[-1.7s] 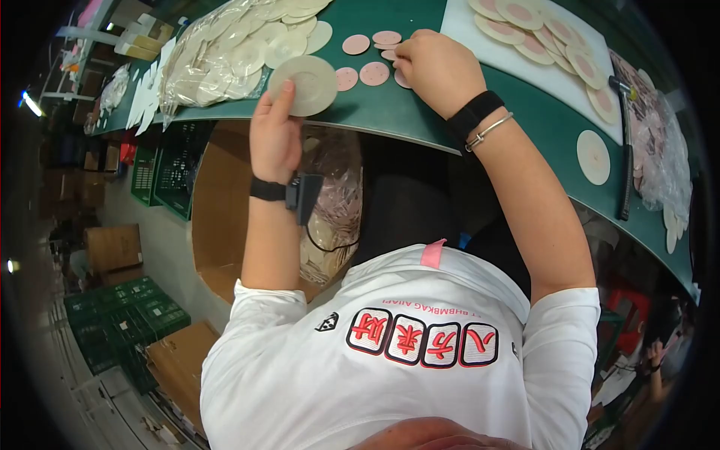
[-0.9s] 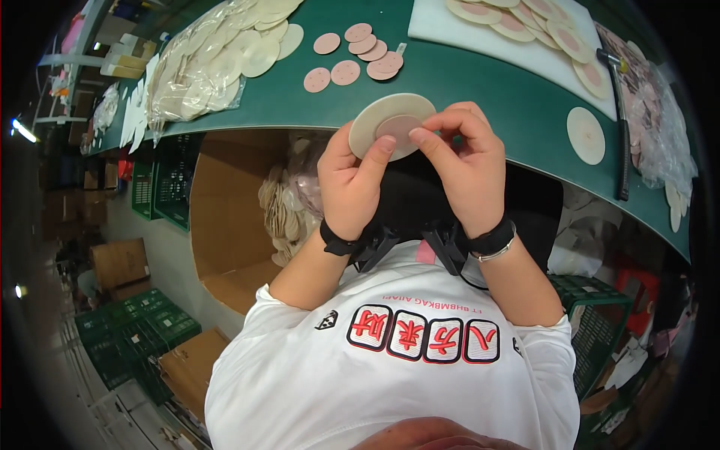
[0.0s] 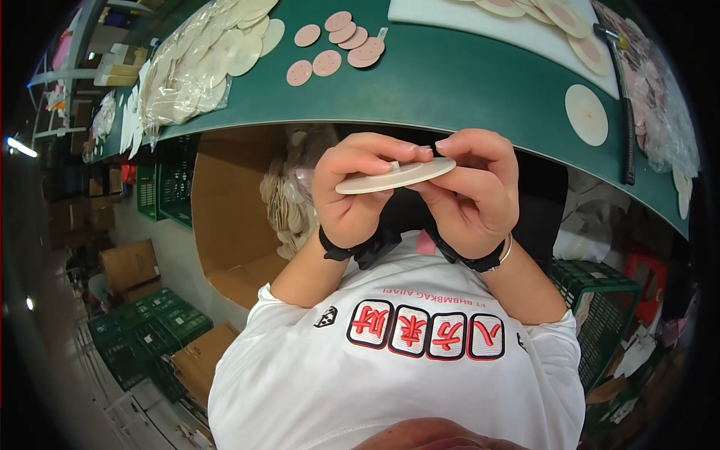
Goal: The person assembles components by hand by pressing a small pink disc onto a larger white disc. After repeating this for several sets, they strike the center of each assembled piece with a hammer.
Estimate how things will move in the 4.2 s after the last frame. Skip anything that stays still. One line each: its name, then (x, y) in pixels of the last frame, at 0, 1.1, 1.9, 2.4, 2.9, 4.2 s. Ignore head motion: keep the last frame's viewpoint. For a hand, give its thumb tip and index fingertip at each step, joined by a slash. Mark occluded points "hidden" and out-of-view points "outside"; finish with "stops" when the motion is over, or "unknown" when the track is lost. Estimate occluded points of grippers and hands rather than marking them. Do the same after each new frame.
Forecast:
large white disc: (396, 175) (397, 175) (398, 175) (409, 157) (449, 154) (494, 111)
small pink disc: hidden (407, 185) (411, 171) (413, 163) (452, 161) (497, 117)
left hand: (388, 183)/(388, 167) (392, 183)/(381, 165) (398, 186)/(386, 172) (403, 165)/(399, 150) (441, 160)/(442, 146) (479, 125)/(477, 89)
right hand: (407, 184)/(427, 174) (415, 181)/(432, 176) (417, 173)/(437, 171) (424, 165)/(428, 143) (463, 155)/(466, 141) (496, 137)/(498, 113)

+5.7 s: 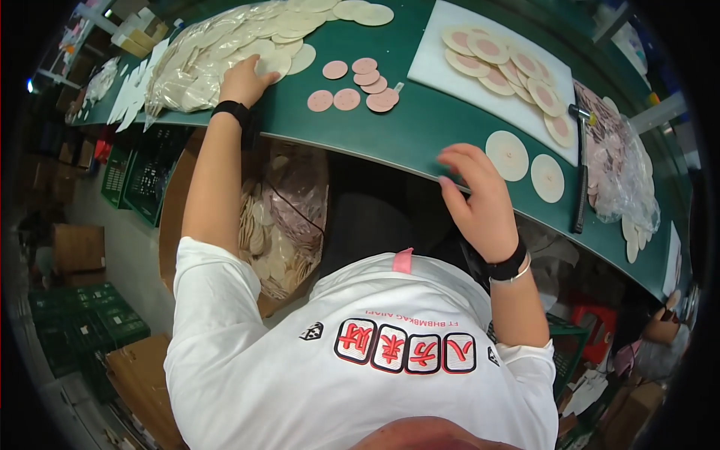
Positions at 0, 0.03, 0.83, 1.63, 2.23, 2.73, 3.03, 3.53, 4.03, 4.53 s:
large white disc: (273, 65) (275, 64) (332, 131) (389, 150) (405, 183) (416, 219) (417, 225) (416, 225) (415, 205) (423, 202)
small pink disc: (382, 100) (382, 100) (380, 96) (390, 157) (407, 192) hidden hidden hidden (417, 211) (422, 207)
left hand: (272, 74)/(256, 56) (273, 73)/(256, 56) (325, 127)/(326, 119) (383, 163)/(375, 138) (395, 197)/(387, 170) (408, 227)/(411, 210) (408, 230)/(406, 213) (403, 229)/(410, 216) (407, 210)/(406, 193) (412, 202)/(415, 191)
right hand: (462, 180)/(458, 155) (451, 170)/(447, 147) (384, 97)/(394, 101) (404, 162)/(404, 155) (422, 199)/(435, 189) (426, 219)/(446, 220) (426, 223)/(449, 227) (436, 217)/(469, 213) (426, 207)/(433, 196) (429, 201)/(435, 191)

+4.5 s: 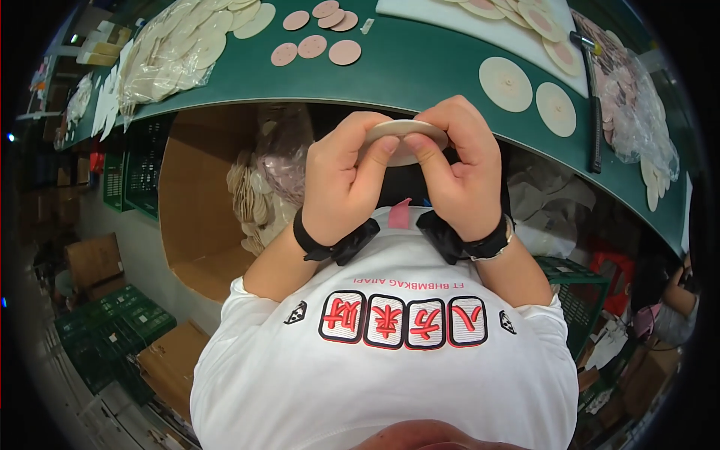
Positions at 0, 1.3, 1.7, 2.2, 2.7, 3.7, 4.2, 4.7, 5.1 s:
large white disc: (403, 142) (441, 54) (444, 66) stops
large white disc: (244, 15) (244, 15) (243, 26) (253, 22) (227, 19) (380, 103) (430, 111) (428, 116) (435, 141)
small pink disc: (344, 52) (344, 52) (344, 52) hidden hidden (421, 109) (438, 124) (425, 127) (435, 149)
left hand: (389, 143)/(392, 130) (275, 68)/(269, 52) (255, 31)/(245, 19) (251, 40)/(257, 24) (215, 30)/(222, 1) (356, 110)/(345, 75) (408, 127)/(406, 93) (405, 137)/(400, 116) (412, 152)/(412, 134)
right hand: (410, 140)/(415, 127) (453, 69)/(452, 57) (414, 109)/(412, 85) (335, 93)/(337, 85) (345, 58)/(346, 54) (431, 121)/(434, 111) (457, 131)/(468, 118) (439, 142)/(458, 128) (444, 157)/(467, 144)

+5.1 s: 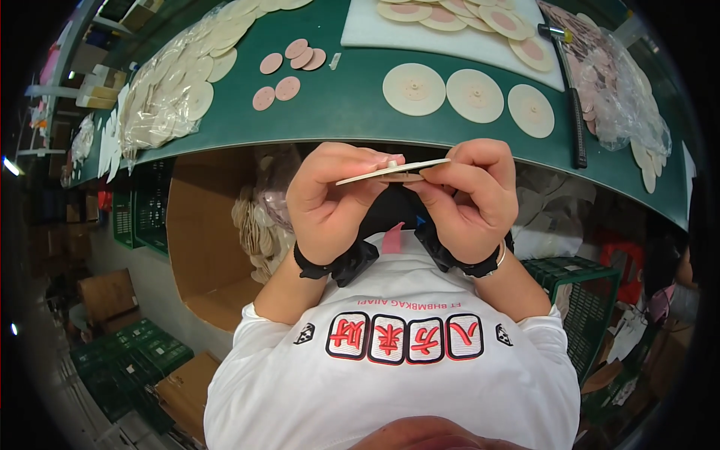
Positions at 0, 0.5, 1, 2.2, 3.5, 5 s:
large white disc: (394, 171) (396, 184) (391, 182) (386, 175) (361, 161) (345, 148)
small pink disc: (397, 178) hidden hidden (389, 180) (366, 162) (353, 149)
left hand: (379, 183)/(373, 168) (385, 198)/(377, 182) (382, 193)/(374, 181) (379, 179)/(377, 162) (350, 153)/(355, 141) (342, 155)/(340, 130)
right hand: (413, 182)/(429, 168) (415, 189)/(430, 180) (419, 182)/(437, 161) (397, 174)/(398, 159) (388, 164)/(388, 147) (376, 154)/(377, 146)

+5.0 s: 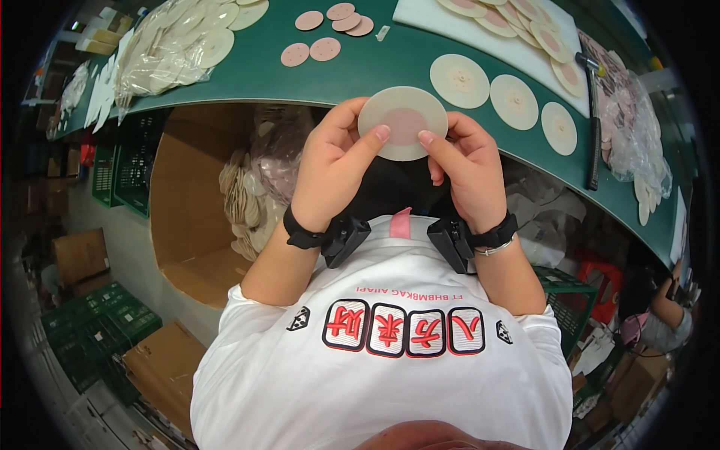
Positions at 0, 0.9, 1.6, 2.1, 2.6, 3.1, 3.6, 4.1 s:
large white disc: (403, 123) (419, 127) (414, 147) (419, 135) (418, 142) (416, 134) (443, 120) (459, 114)
small pink disc: (403, 126) (419, 132) (413, 150) (420, 139) (419, 145) (416, 136) (444, 121) (459, 114)
left hand: (385, 130)/(384, 104) (396, 135)/(399, 115) (396, 142)/(398, 126) (408, 148)/(409, 119) (407, 147)/(406, 128) (409, 143)/(408, 120) (405, 139)/(412, 116) (405, 149)/(415, 130)
right hand: (421, 136)/(420, 128) (422, 141)/(420, 123) (425, 150)/(428, 144) (440, 133)/(433, 126) (433, 130)/(428, 125) (437, 127)/(430, 125) (458, 120)/(448, 114) (483, 120)/(469, 110)

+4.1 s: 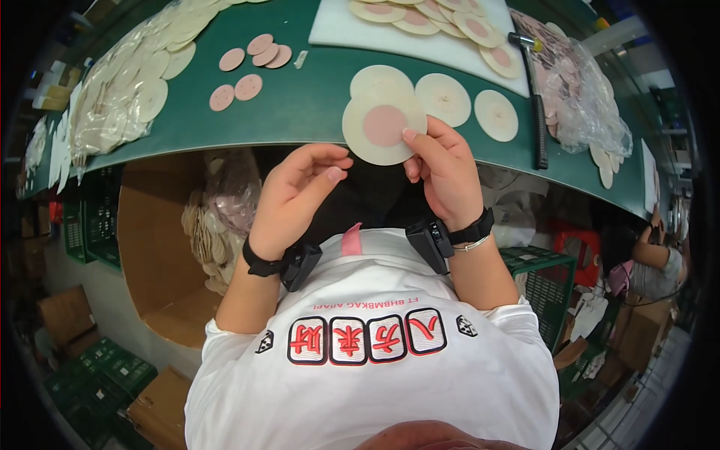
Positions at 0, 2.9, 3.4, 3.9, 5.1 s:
right hand: (409, 127)/(395, 119) (515, 144)/(518, 134) (514, 142)/(516, 135) stops

